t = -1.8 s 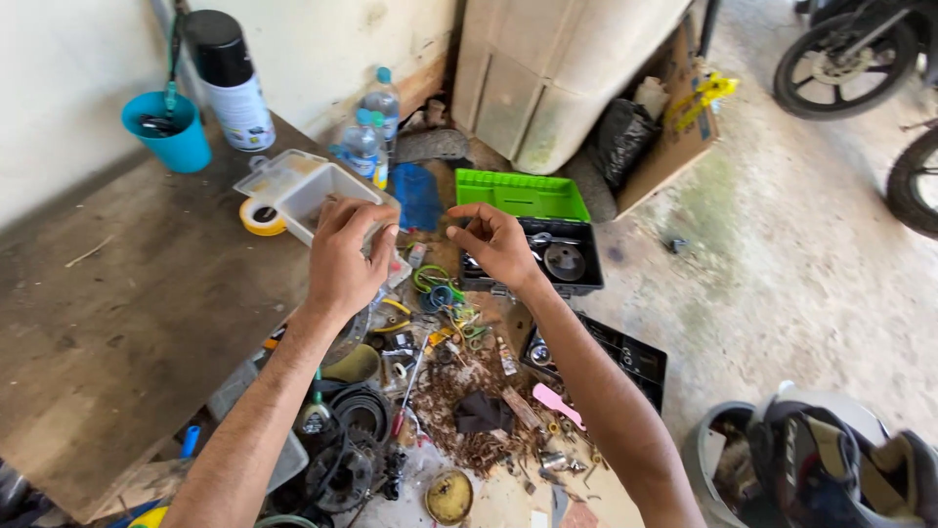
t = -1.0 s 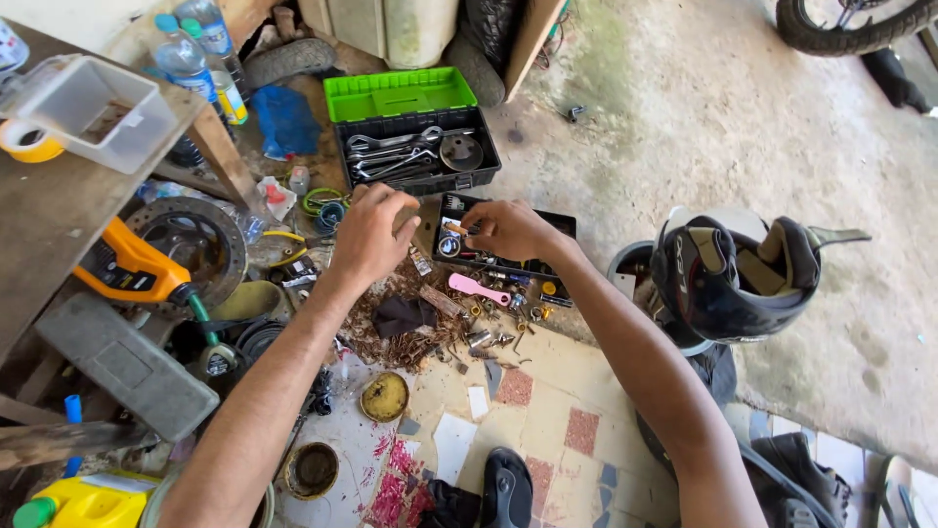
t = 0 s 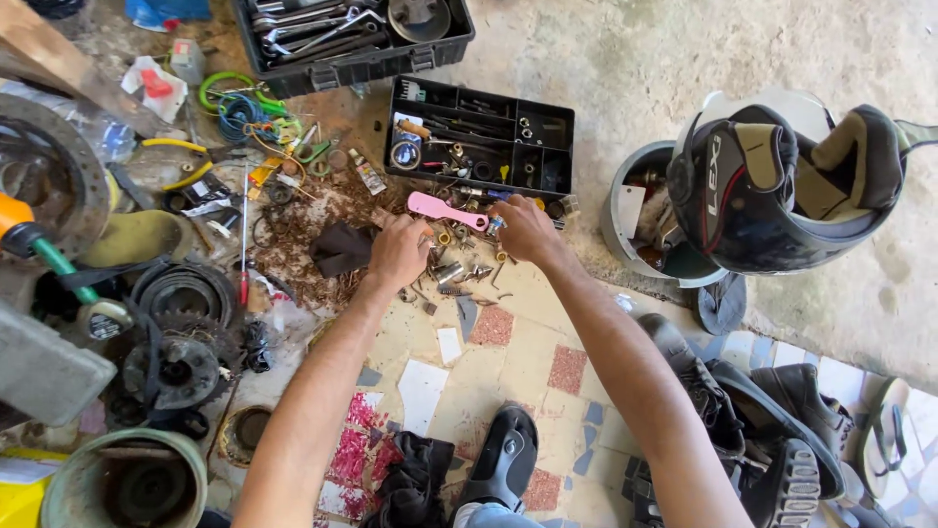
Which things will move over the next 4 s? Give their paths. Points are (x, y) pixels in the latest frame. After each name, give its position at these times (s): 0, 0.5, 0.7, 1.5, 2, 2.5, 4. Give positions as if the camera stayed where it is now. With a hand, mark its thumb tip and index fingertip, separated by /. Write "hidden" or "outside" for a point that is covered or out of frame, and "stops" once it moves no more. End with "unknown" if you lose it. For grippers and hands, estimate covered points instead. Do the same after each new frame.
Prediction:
pink hand brush: (446, 211) (446, 211) (446, 211) (438, 211) (435, 206) (428, 205) (375, 122)
small metal bolt: hidden hidden hidden hidden hidden (349, 190) (285, 166)
left hand: (429, 245)/(428, 234) (466, 255)/(477, 234) (464, 250)/(470, 240) (366, 200)/(372, 189) (379, 225)/(369, 214) (355, 194)/(363, 182) (245, 144)/(297, 186)
right hand: (502, 232)/(492, 213) (521, 259)/(511, 244) (524, 266)/(518, 250) (446, 241)/(438, 230) (448, 218)/(445, 194) (441, 220)/(440, 216) (393, 134)/(385, 199)

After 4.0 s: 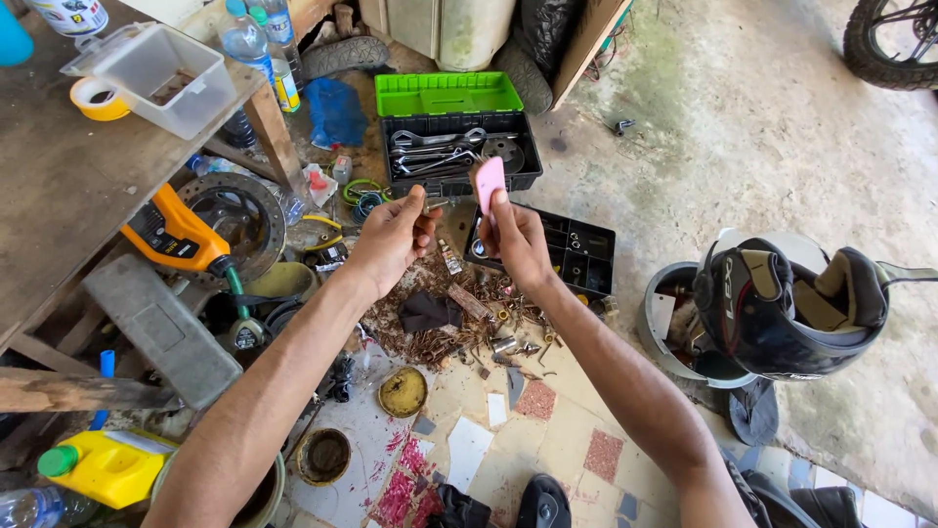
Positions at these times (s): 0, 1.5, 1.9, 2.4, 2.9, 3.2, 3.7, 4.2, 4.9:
pink hand brush: (490, 188) (538, 184) (517, 198) (495, 279) (512, 311) stops
dark cloth rag: (429, 311) (429, 311) (429, 311) (429, 311) (429, 311) (412, 306) (418, 299) (470, 262) (484, 229)
small metal bolt: (435, 205) (476, 176) (474, 201) (430, 249) (416, 266) (390, 275) (382, 262) (414, 210) hidden
left hand: (419, 190)/(438, 219) (484, 191)/(468, 179) (484, 211)/(467, 204) (438, 254)/(434, 245) (418, 269)/(414, 263) (396, 278)/(392, 271) (388, 266)/(384, 259) (421, 217)/(421, 207) (468, 225)/(464, 207)
right hand: (500, 195)/(485, 238) (544, 195)/(525, 231) (527, 208)/(501, 228) (502, 285)/(507, 294) (461, 283)/(468, 275) (424, 315)/(426, 290) (432, 299)/(434, 295) (469, 251)/(459, 242) (495, 202)/(474, 208)

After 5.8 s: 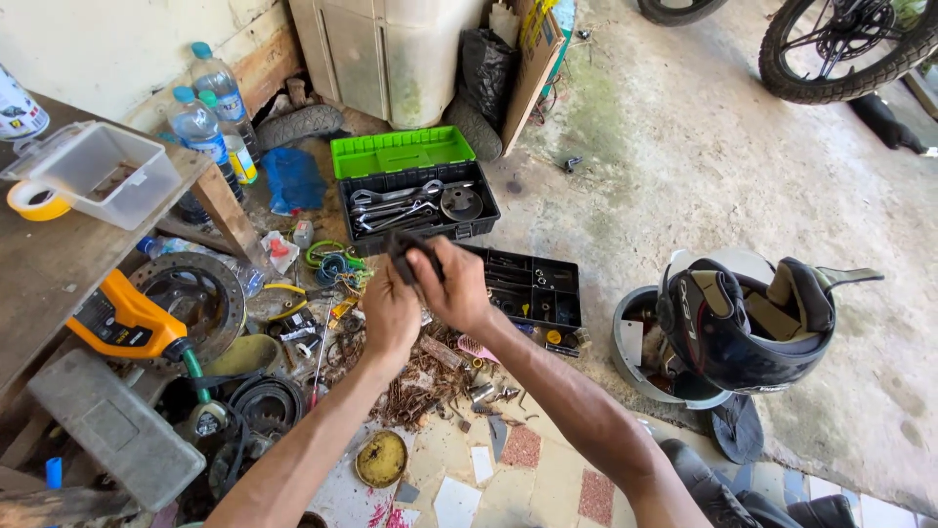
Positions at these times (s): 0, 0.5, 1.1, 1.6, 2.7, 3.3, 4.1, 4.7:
dark cloth rag: (410, 255) (428, 250) (397, 278) (374, 292) (395, 395) stops
small metal bolt: hidden hidden hidden (311, 270) (331, 276) (434, 290) (530, 260) (508, 258)
left hand: (402, 261)/(424, 275) (422, 280)/(413, 265) (376, 274)/(374, 310) (310, 275)/(311, 272) (340, 294)/(325, 272) (429, 314)/(433, 285) (522, 270)/(521, 260) (502, 260)/(501, 253)
right hand: (417, 252)/(425, 256) (434, 248)/(429, 265) (398, 280)/(399, 275) (363, 282)/(359, 281) (351, 267)/(353, 271) (455, 293)/(447, 277) (541, 266)/(535, 255) (520, 262)/(514, 256)

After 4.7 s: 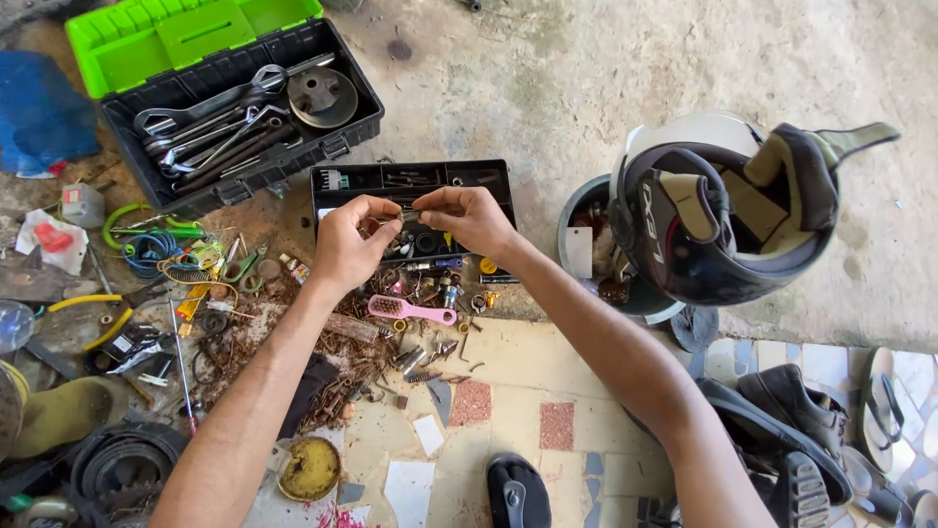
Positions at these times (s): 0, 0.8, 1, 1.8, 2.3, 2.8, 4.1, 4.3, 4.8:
dark cloth rag: (309, 390) (309, 390) (309, 390) (309, 390) (309, 390) (309, 390) (247, 377) (243, 382) (240, 390)
small metal bolt: (407, 216) (406, 180) (415, 185) hidden hidden hidden hidden hidden hidden
left hand: (399, 223)/(396, 211) (397, 184)/(391, 178) (381, 181)/(371, 172) (328, 240)/(327, 226) (343, 266)/(336, 254) (327, 303)/(322, 294) (261, 398)/(251, 390) (282, 400)/(279, 393) (283, 395)/(282, 386)
right hand: (425, 216)/(417, 207) (422, 183)/(417, 175) (430, 184)/(426, 175) (425, 240)/(434, 215) (432, 305)/(430, 272) (424, 302)/(423, 289) (323, 358)/(316, 360) (310, 387)/(302, 386) (332, 363)/(334, 365)

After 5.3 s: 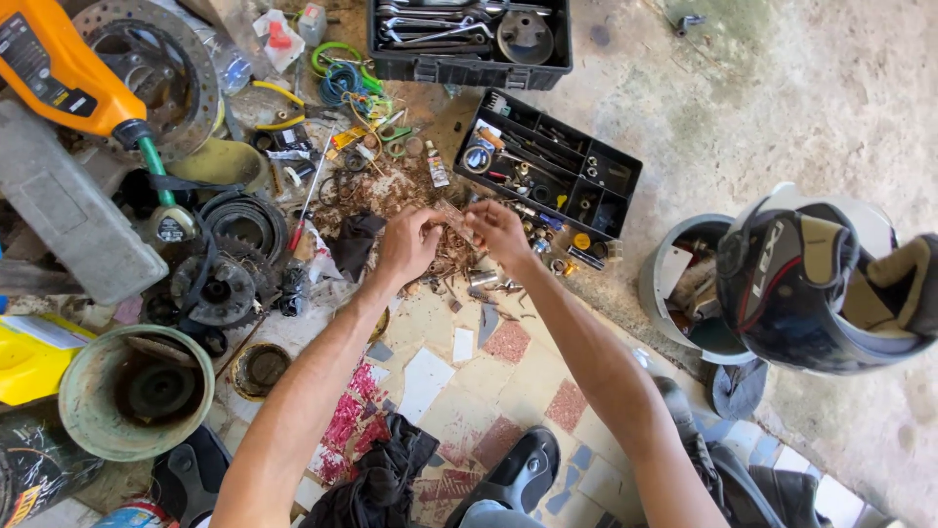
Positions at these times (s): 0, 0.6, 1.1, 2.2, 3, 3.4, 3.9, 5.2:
brown sharpening stone: (454, 221) (454, 221) hidden (484, 62) (451, 70) (462, 126) (443, 115) (504, 159)
thin rusty nail: (447, 219) (468, 182) (462, 183) (467, 123) (420, 129) (397, 131) hidden (359, 118)
left hand: (440, 230)/(440, 220) (465, 196)/(467, 196) (459, 198)/(461, 191) (465, 141)/(476, 127) (448, 117)/(470, 121) (370, 142)/(392, 160) (426, 156)/(418, 141) (358, 123)/(360, 120)
right hand: (467, 220)/(465, 217) (485, 183)/(480, 188) (470, 235)/(475, 221) (464, 75)/(543, 35) (454, 76)/(528, 21) (472, 126)/(504, 78) (437, 120)/(495, 61) (495, 158)/(532, 136)

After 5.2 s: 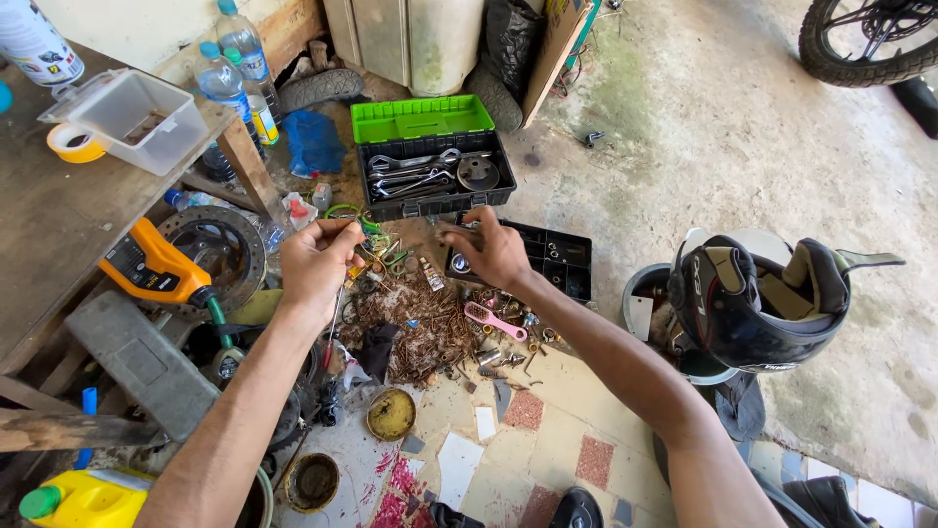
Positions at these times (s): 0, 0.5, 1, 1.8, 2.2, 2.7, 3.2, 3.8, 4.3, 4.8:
dark cloth rag: (375, 352) (375, 352) (375, 352) (375, 352) (375, 352) (375, 352) (375, 352) (408, 238) (474, 193) (456, 191)
brown sharpening stone: (456, 235) (430, 273) (410, 337) stops
thin rusty nail: (356, 224) (381, 242) (397, 230) (375, 204) (353, 255) hidden hidden (362, 207) (438, 176) hidden
left hand: (356, 227)/(357, 226) (378, 252)/(376, 249) (385, 239)/(384, 231) (370, 223)/(369, 199) (346, 260)/(353, 259) (330, 301)/(329, 298) (329, 286)/(332, 281) (358, 226)/(364, 225) (433, 198)/(427, 188) (445, 218)/(446, 196)
right hand: (452, 238)/(473, 219) (434, 282)/(441, 281) (424, 228)/(420, 242) (427, 213)/(422, 207) (354, 251)/(351, 243) (381, 332)/(354, 323) (374, 352)/(371, 343) (423, 207)/(430, 209) (522, 159)/(485, 162) (470, 191)/(468, 175)

